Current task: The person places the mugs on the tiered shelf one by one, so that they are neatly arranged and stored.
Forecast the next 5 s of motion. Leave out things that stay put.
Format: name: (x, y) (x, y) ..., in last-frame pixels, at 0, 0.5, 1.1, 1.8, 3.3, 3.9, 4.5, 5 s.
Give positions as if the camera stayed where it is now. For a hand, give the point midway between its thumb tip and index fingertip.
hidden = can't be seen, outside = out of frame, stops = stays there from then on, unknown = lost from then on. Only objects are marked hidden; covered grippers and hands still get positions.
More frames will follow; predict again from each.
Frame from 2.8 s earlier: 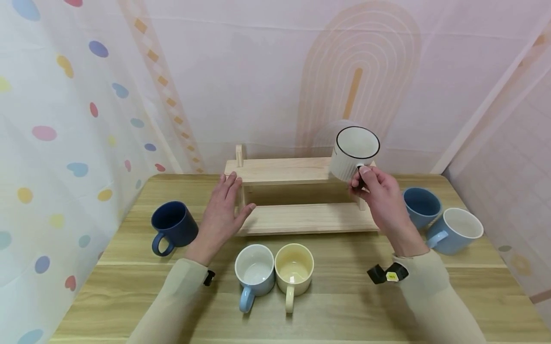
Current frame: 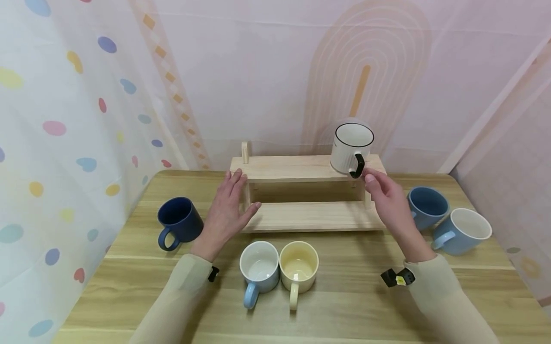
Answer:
pale yellow mug: (299, 267) (299, 267) (299, 267) (299, 267) (298, 267) (300, 265) (304, 262) (306, 239)
right hand: (350, 171) (350, 200) (333, 243) (311, 282) (281, 300) (296, 292) (307, 281) (306, 260)

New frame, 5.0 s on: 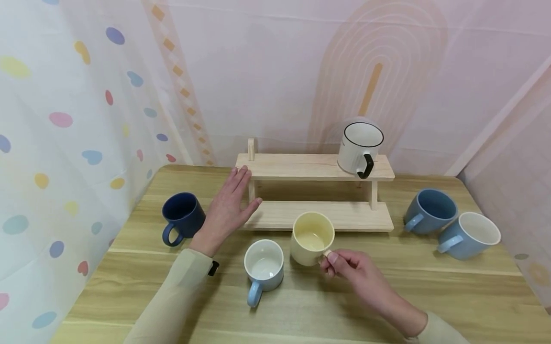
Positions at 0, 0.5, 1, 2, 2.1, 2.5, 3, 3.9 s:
pale yellow mug: (312, 239) (320, 210) (325, 185) (321, 152) (321, 151) (322, 145) stops
right hand: (311, 260) (316, 235) (317, 209) (307, 170) (306, 168) (305, 159) (303, 154) (300, 155)

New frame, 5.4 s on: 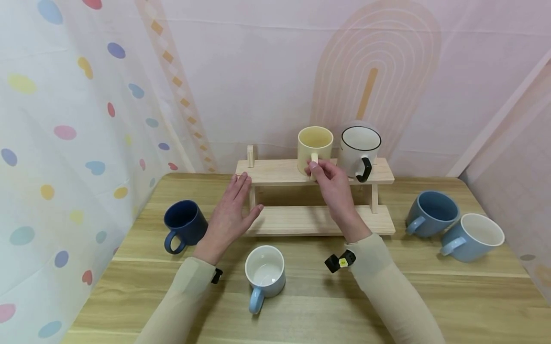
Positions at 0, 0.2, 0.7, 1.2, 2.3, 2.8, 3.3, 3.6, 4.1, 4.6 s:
right hand: (296, 165) (297, 166) (307, 174) (316, 195) (329, 231) unknown

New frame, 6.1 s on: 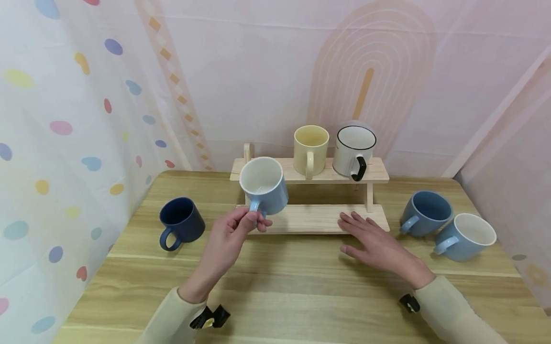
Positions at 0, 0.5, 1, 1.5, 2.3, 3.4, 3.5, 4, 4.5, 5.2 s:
light blue mug with white interior: (263, 185) (265, 162) (267, 151) stops
left hand: (250, 218) (254, 192) (257, 174) (259, 170) (261, 168) (251, 176) (247, 180) (216, 204) (176, 220) (140, 234)

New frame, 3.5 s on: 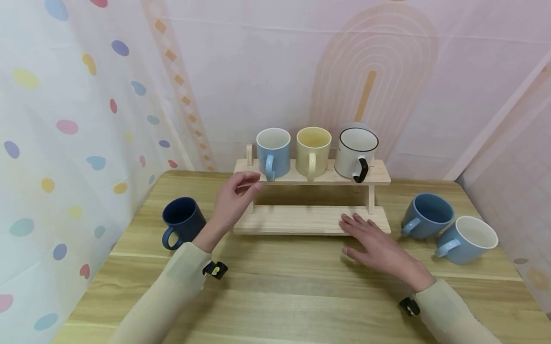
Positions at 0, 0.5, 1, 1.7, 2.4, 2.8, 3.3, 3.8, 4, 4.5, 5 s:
dark navy blue mug: (183, 219) (183, 219) (183, 219) (183, 219) (181, 220) (184, 220) (191, 222) (198, 221) (205, 221) (224, 219) (245, 217)
left hand: (249, 181) (218, 203) (179, 219) (143, 233) (157, 236) (166, 240) (172, 244) (181, 248) (189, 249) (210, 249) (235, 246)

